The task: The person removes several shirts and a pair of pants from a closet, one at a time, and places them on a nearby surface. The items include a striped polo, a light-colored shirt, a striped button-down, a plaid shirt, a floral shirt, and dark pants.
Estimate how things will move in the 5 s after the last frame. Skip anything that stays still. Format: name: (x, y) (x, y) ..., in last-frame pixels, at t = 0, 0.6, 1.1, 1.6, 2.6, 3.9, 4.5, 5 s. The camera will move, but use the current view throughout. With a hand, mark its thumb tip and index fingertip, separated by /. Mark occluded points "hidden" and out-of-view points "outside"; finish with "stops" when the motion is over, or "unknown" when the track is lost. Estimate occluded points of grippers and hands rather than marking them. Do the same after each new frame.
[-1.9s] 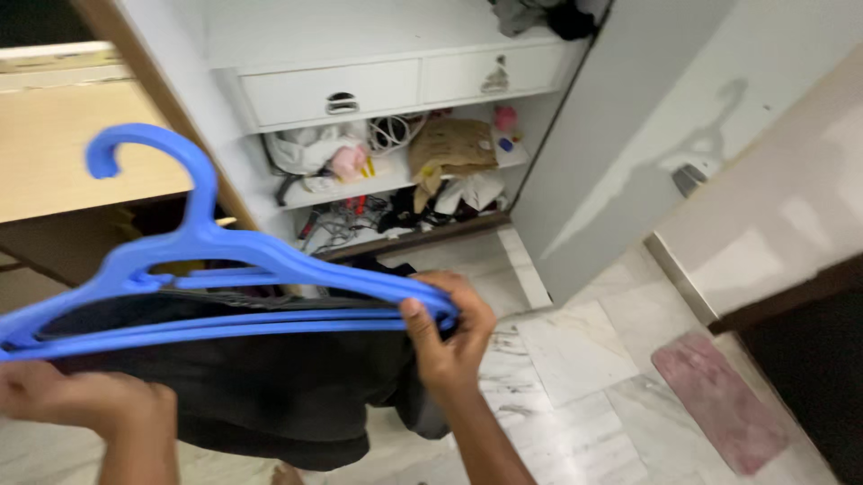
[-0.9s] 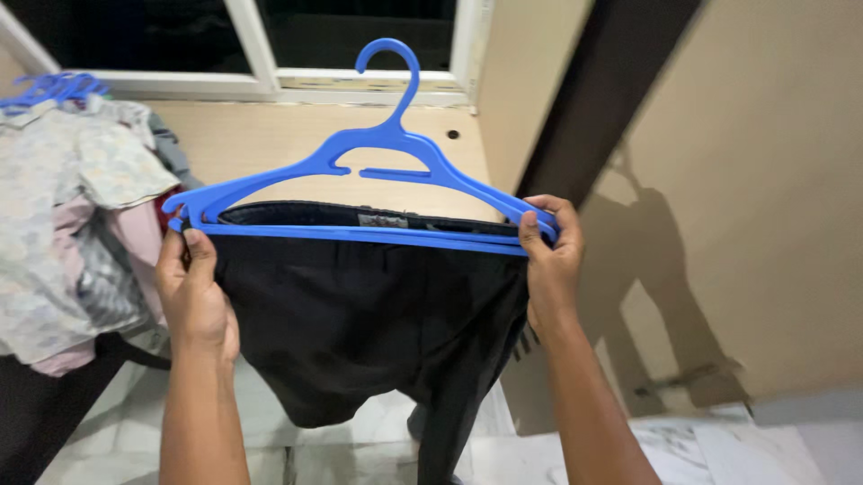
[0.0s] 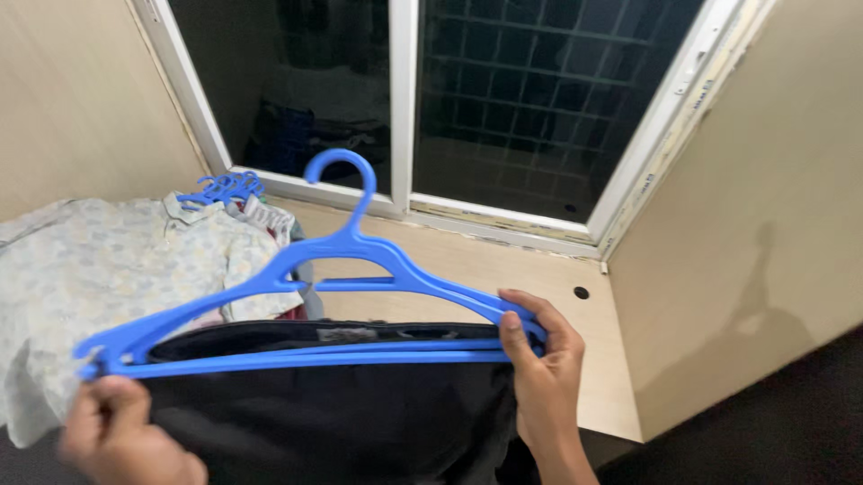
black pants on blue hanger: (324, 411) (120, 302) (75, 187) (166, 262) (80, 221) hidden hidden hidden
left hand: (114, 368)/(116, 373) outside outside (105, 170)/(92, 163) (193, 176)/(205, 173) outside outside outside
right hand: (499, 313)/(497, 297) (286, 221)/(289, 215) (230, 130)/(230, 131) (263, 204)/(270, 203) (230, 204)/(240, 193) outside outside outside

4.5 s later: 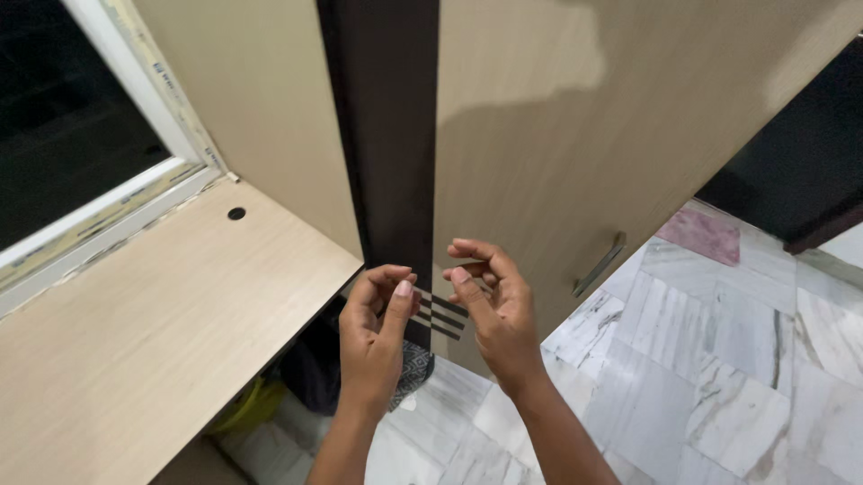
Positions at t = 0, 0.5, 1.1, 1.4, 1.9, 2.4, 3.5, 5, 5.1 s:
left hand: (405, 287)/(410, 276) (558, 214)/(550, 202) (762, 132)/(743, 128) (749, 73)/(731, 63) outside outside outside outside outside
right hand: (458, 273)/(454, 246) (593, 187)/(584, 173) (778, 110)/(765, 100) (762, 54)/(748, 44) outside outside outside outside outside

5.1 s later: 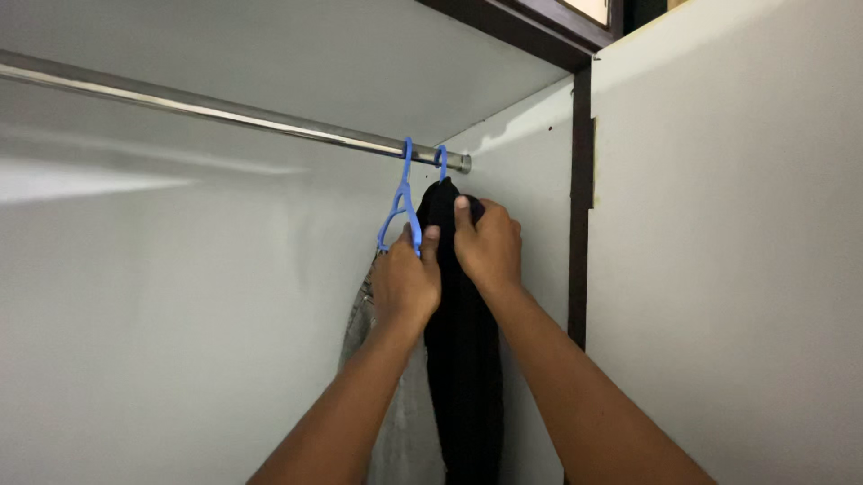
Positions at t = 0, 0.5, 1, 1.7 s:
grey jeans on blue hanger: (402, 404) (382, 408) (339, 434) outside
black shirt on blue hanger: (464, 350) (455, 344) (424, 400) outside
left hand: (425, 234)/(416, 238) (389, 235)/(386, 210) (406, 318)/(393, 285) outside
right hand: (459, 204)/(469, 211) (466, 181)/(472, 185) (451, 303)/(453, 298) outside

